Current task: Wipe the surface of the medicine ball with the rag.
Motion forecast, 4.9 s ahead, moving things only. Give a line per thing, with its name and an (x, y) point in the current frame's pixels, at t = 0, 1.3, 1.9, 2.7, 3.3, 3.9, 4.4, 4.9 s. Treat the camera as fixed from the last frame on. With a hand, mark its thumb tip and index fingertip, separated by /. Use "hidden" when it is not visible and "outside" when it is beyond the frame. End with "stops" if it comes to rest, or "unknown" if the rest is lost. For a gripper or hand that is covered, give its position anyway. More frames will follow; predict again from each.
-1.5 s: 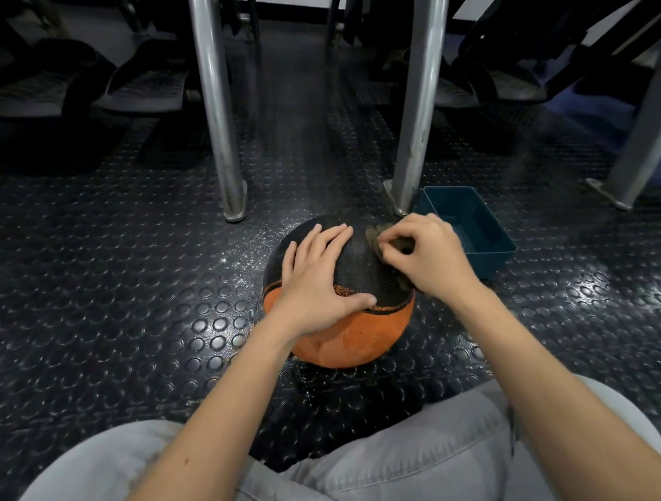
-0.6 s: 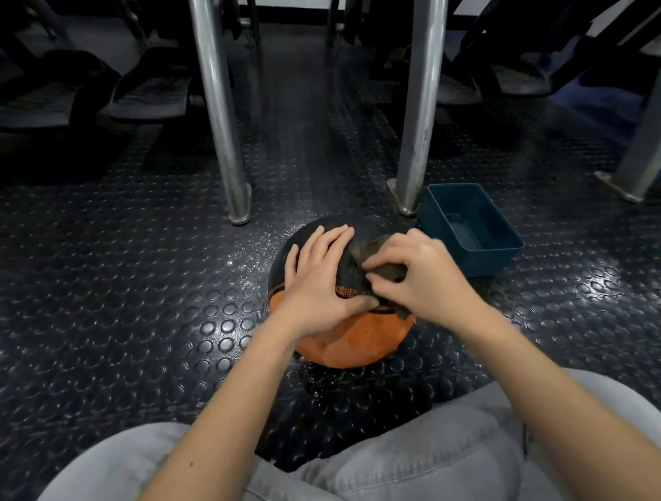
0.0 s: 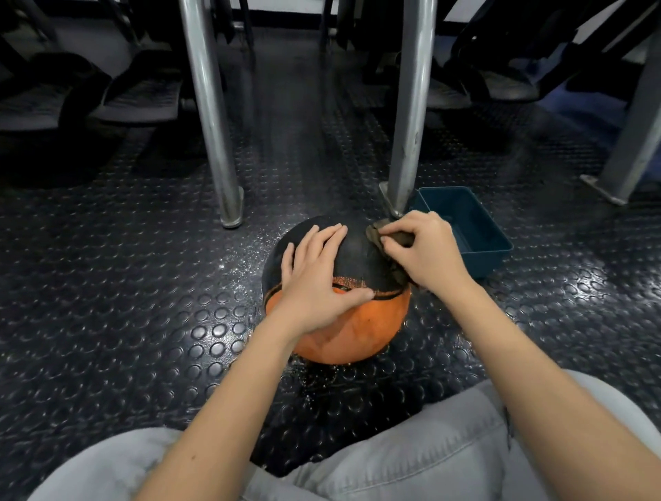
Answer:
orange and black medicine ball: (337, 289) (334, 293) (332, 293) (339, 295) (338, 295) (344, 304) (340, 306) (350, 312)
dark olive rag: (390, 248) (365, 259) (366, 260) (383, 252) (397, 264) (376, 265) (387, 263) (405, 268)
left hand: (375, 285)/(350, 218) (369, 295)/(344, 224) (371, 300)/(341, 226) (373, 317)/(340, 218) (342, 271)/(316, 222) (353, 266)/(344, 238) (371, 300)/(336, 227) (406, 316)/(363, 233)
right hand: (381, 238)/(374, 230) (363, 259)/(352, 246) (359, 260)/(350, 250) (371, 241)/(368, 228) (380, 251)/(372, 241) (360, 261)/(349, 252) (366, 241)/(358, 239) (380, 250)/(372, 247)

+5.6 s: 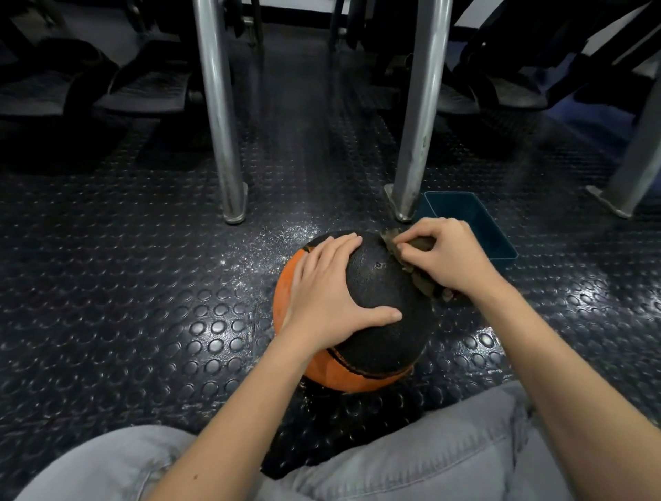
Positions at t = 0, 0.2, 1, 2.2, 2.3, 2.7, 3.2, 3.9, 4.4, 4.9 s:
orange and black medicine ball: (353, 312) (350, 313) (354, 316) (347, 307) (347, 311) (356, 309) (332, 306) (340, 312) (342, 315) (342, 318)
dark olive rag: (413, 260) (389, 281) (391, 290) (425, 262) (388, 253) (435, 274) (405, 316) (389, 271) (377, 258) (393, 265)
left hand: (403, 313)/(364, 233) (402, 318)/(359, 236) (405, 319)/(369, 232) (371, 304)/(353, 229) (373, 308)/(354, 233) (379, 312)/(370, 238) (312, 242)/(319, 233) (347, 256)/(336, 238) (360, 267)/(347, 248) (359, 272)/(345, 250)
right hand: (402, 247)/(391, 240) (371, 288)/(360, 284) (378, 303)/(367, 296) (403, 240)/(397, 236) (373, 243)/(367, 238) (413, 250)/(407, 246) (378, 310)/(373, 308) (375, 256)/(370, 243) (356, 239)/(353, 237) (365, 248)/(362, 246)

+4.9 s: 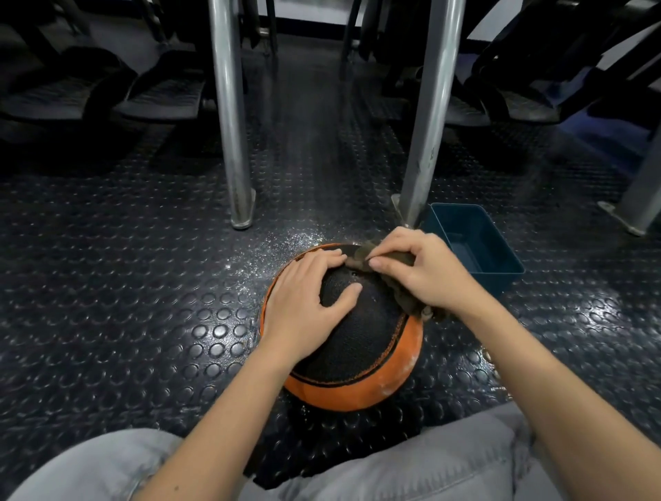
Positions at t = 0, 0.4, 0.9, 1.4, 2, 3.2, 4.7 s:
orange and black medicine ball: (342, 327) (338, 324) (338, 305) (342, 308) (340, 310) (341, 309) (343, 293)
dark olive rag: (396, 276) (387, 278) (408, 292) (410, 294) (412, 300) (435, 272) (435, 287)
left hand: (360, 282)/(348, 259) (351, 274)/(341, 251) (341, 237)/(342, 231) (357, 259)/(354, 245) (357, 261)/(354, 243) (354, 263)/(352, 245) (364, 238)/(356, 220)
right hand: (368, 258)/(364, 256) (367, 264)/(363, 265) (383, 277)/(377, 272) (393, 271)/(389, 267) (403, 303)/(394, 274) (439, 266)/(430, 243) (440, 282)/(418, 273)

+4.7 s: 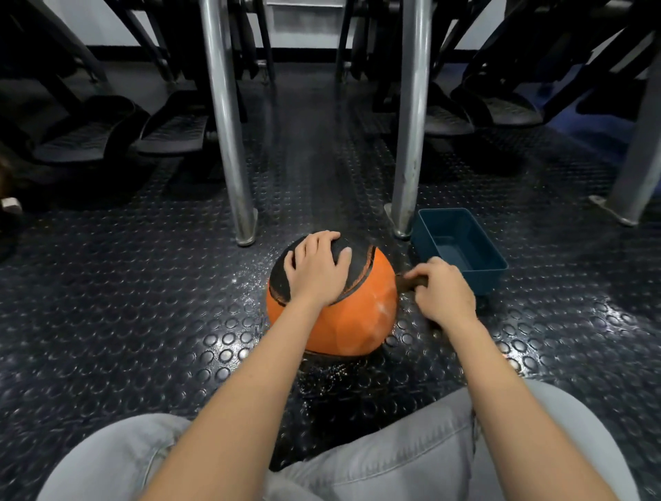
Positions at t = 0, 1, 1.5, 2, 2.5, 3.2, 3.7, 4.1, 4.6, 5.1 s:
orange and black medicine ball: (332, 296) (329, 296) (330, 294) (331, 294) (329, 295) (330, 294) (333, 305) (337, 313) (345, 312) (313, 314)
dark olive rag: (414, 286) (383, 274) (392, 293) (405, 281) (396, 273) (422, 282) (401, 269) (393, 289) (418, 288) (386, 310)
left hand: (345, 246)/(339, 231) (341, 285)/(330, 229) (345, 281)/(331, 225) (346, 280)/(331, 225) (346, 278)/(327, 225) (345, 282)/(331, 229) (349, 281)/(343, 258) (347, 293)/(353, 275) (351, 295)/(362, 277) (324, 253)/(324, 246)
right hand: (418, 282)/(398, 275) (377, 269)/(365, 257) (390, 289)/(370, 277) (417, 279)/(398, 270) (391, 262)/(381, 248) (421, 268)/(418, 253) (396, 256)/(395, 243) (390, 270)/(379, 254) (425, 275)/(402, 262) (385, 287)/(360, 279)

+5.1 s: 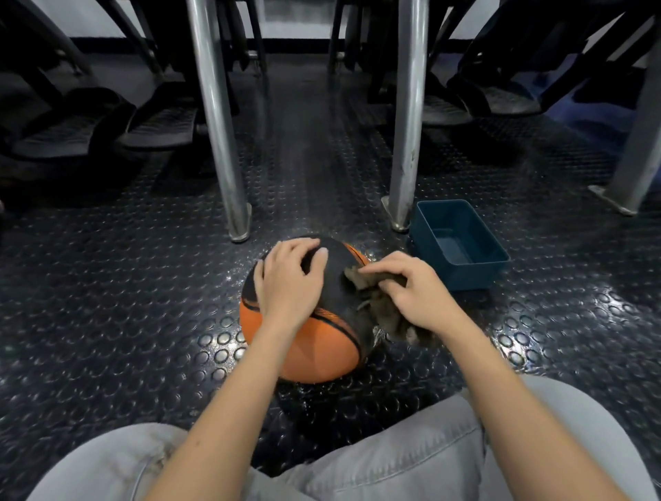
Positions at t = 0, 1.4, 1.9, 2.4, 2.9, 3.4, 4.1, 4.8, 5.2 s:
orange and black medicine ball: (311, 310) (310, 313) (309, 317) (308, 317) (325, 320) (320, 321) (305, 310) (300, 297) (300, 297)
dark olive rag: (387, 304) (396, 274) (370, 263) (348, 266) (371, 276) (380, 279) (354, 272) (394, 270) (380, 271)
left hand: (322, 245)/(321, 238) (315, 263)/(312, 250) (316, 270)/(312, 257) (314, 276)/(308, 262) (352, 291)/(342, 274) (341, 287)/(329, 272) (314, 261)/(301, 250) (289, 227)/(279, 227) (291, 229)/(281, 229)
right hand: (386, 280)/(360, 272) (406, 259)/(378, 246) (382, 248)/(352, 232) (361, 250)/(327, 247) (371, 249)/(344, 245) (378, 264)/(359, 260) (355, 253)/(332, 248) (402, 255)/(382, 248) (386, 258)/(367, 251)

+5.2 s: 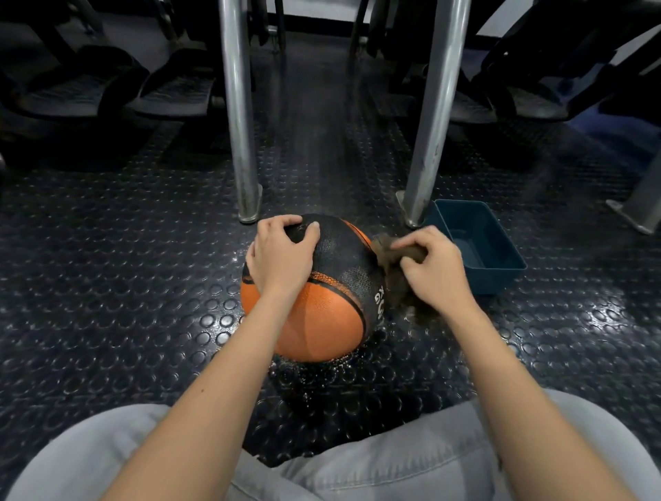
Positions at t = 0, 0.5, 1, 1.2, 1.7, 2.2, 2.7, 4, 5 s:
dark olive rag: (400, 270) (381, 264) (404, 257) (372, 269) (404, 267) (372, 259) (368, 283) (366, 272) (391, 272)
left hand: (312, 216)/(300, 215) (315, 221)/(303, 218) (337, 276)/(331, 229) (340, 262)/(333, 220) (329, 257)/(324, 218) (325, 250)/(320, 215) (329, 251)/(325, 215) (330, 258)/(325, 220) (342, 264)/(333, 223)
right hand: (407, 256)/(389, 247) (388, 253)/(373, 241) (402, 234)/(412, 213) (367, 256)/(359, 240) (407, 245)/(396, 230) (384, 250)/(368, 233) (371, 266)/(352, 251) (366, 265)/(342, 257) (401, 254)/(382, 242)

